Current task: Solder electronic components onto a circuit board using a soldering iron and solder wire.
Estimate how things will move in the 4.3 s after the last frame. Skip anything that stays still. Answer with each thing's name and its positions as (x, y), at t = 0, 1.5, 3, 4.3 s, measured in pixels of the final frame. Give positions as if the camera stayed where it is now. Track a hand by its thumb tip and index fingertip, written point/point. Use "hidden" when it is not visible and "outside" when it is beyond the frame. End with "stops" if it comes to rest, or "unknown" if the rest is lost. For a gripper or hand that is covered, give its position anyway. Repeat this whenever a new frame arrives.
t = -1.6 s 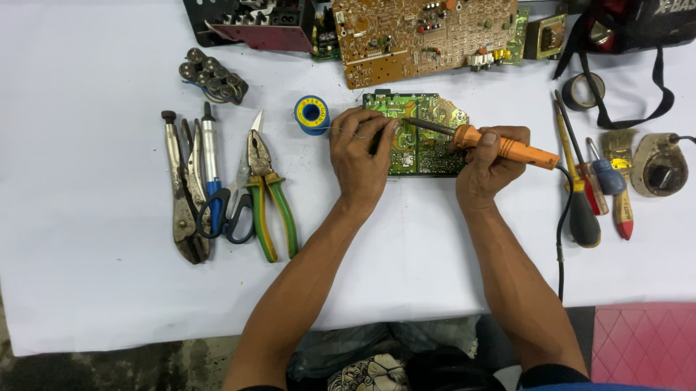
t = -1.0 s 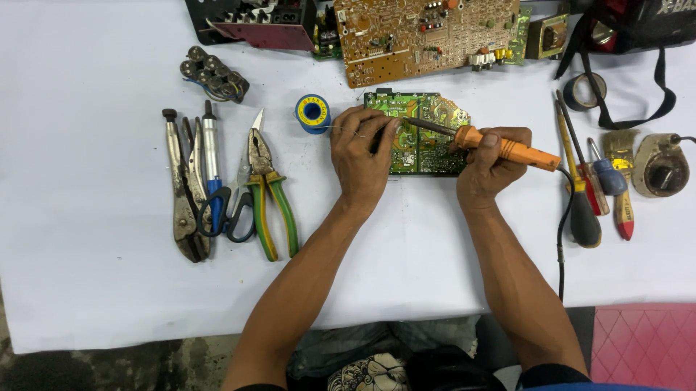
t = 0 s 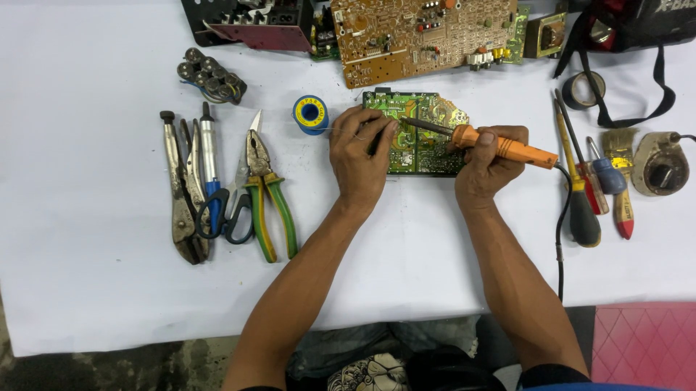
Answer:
left hand: (395, 122)/(389, 120) (394, 122)/(390, 120) (382, 129)/(379, 132) (380, 131)/(378, 136)
right hand: (482, 127)/(475, 127) (486, 127)/(477, 130) (502, 144)/(489, 128) (495, 143)/(478, 137)

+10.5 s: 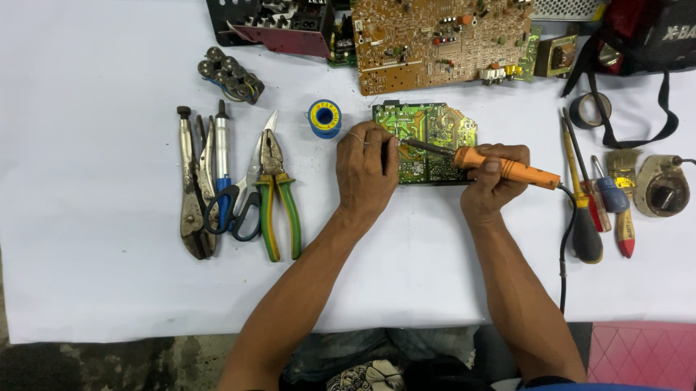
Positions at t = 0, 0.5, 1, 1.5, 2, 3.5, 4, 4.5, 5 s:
right hand: (498, 159)/(484, 154) (493, 156)/(482, 151) (495, 158)/(484, 153) (492, 158)/(481, 153) (493, 159)/(484, 153) (484, 154)/(482, 152) (497, 153)/(486, 151) (495, 153)/(484, 151) (490, 161)/(481, 156)

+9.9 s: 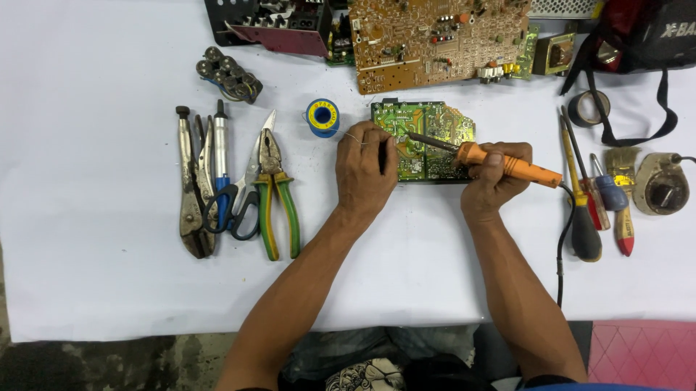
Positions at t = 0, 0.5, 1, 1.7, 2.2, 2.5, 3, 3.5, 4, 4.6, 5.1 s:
orange-handled soldering iron: (484, 157) (475, 162) (474, 162) (474, 161) (473, 161) (472, 161) (487, 158) (495, 147) (492, 124) (492, 151) (493, 156)
left hand: (390, 138)/(387, 141) (391, 138)/(386, 140) (391, 138)/(386, 141) (392, 137)/(387, 141) (391, 138)/(387, 142) (391, 138)/(386, 142) (392, 138)/(389, 141) (392, 140)/(389, 142) (393, 143)/(388, 145) (399, 139)/(395, 140) (405, 142)/(400, 140)
right hand: (499, 153)/(487, 149) (488, 157)/(479, 152) (486, 155)/(481, 149) (485, 154)/(481, 150) (482, 154)/(479, 150) (480, 153)/(478, 152) (500, 152)/(487, 147) (520, 148)/(500, 139) (512, 131)/(501, 118) (503, 153)/(496, 143) (504, 156)/(495, 148)

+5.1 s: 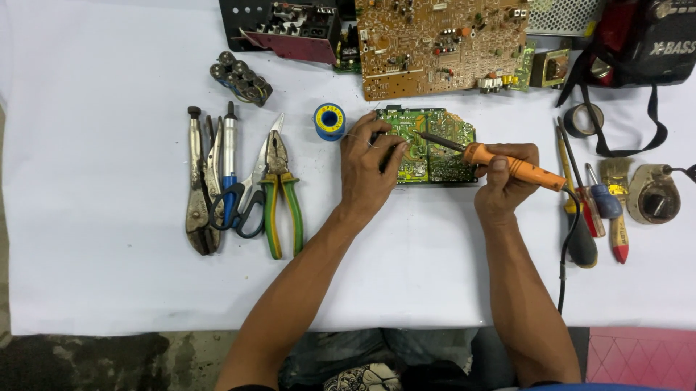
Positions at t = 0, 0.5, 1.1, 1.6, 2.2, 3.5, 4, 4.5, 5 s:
right hand: (500, 158)/(492, 151) (499, 160)/(493, 153) (499, 161)/(492, 156) (491, 163)/(489, 159) (486, 165)/(484, 161) (496, 163)/(492, 158) (488, 162)/(488, 160) (487, 154)/(484, 153) (495, 156)/(489, 155)

